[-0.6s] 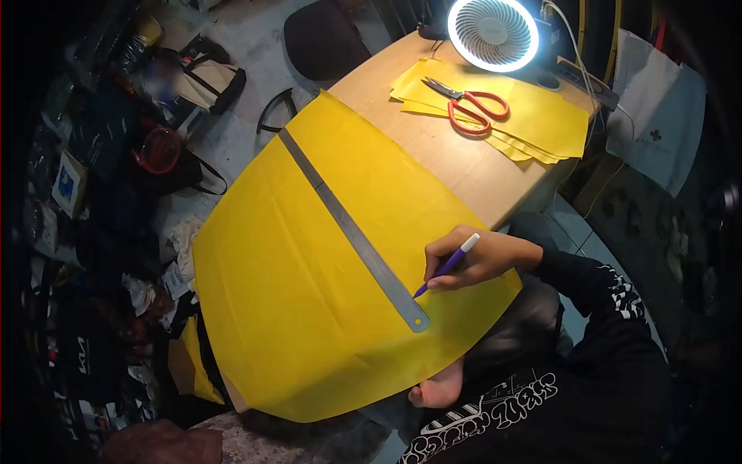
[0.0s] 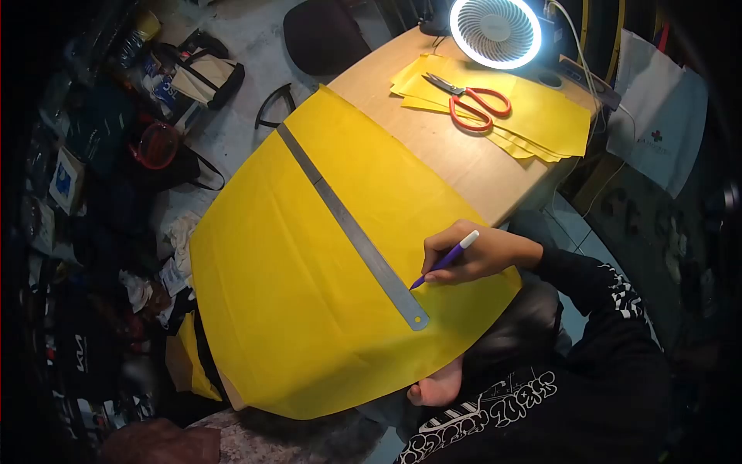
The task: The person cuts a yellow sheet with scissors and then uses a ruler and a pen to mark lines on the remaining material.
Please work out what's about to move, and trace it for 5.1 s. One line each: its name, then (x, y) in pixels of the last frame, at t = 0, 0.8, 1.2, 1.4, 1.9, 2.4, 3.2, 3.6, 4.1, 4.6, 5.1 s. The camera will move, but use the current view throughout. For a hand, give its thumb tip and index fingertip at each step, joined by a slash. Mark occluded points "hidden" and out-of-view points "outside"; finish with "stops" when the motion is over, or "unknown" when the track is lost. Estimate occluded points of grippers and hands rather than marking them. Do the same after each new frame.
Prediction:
purple pen with white cap: (445, 260) (448, 263) (443, 263) (439, 259) (421, 290) (407, 281) (411, 279) (430, 255) (431, 243) (426, 249) (443, 266)
left hand: (409, 388)/(405, 335) (408, 387)/(405, 333) (409, 390)/(412, 333) (410, 395)/(413, 340) (420, 357)/(410, 331) (409, 363)/(407, 330) (399, 309)/(371, 269) stops
right hand: (434, 283)/(433, 276) (438, 289)/(436, 283) (431, 282)/(423, 274) (430, 290)/(416, 273) (425, 331)/(403, 293) (412, 322)/(390, 283) (410, 322)/(391, 284) (411, 254)/(409, 260) (410, 263)/(411, 259) (406, 268)/(414, 263) (424, 288)/(429, 279)

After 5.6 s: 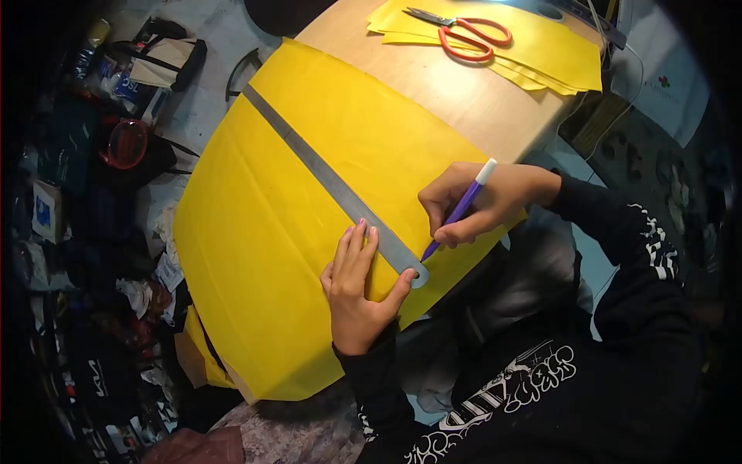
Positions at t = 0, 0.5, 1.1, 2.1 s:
purple pen with white cap: (460, 209) (451, 174) (450, 225) (498, 132)
long steel ruler: (328, 179) (315, 169) (295, 144) (329, 110)
left hand: (411, 274)/(374, 233) (429, 282)/(374, 228) (436, 263)/(402, 206) (441, 250)/(365, 190)
right hand: (442, 243)/(448, 235) (427, 186)/(415, 194) (437, 253)/(421, 223) (490, 132)/(484, 115)

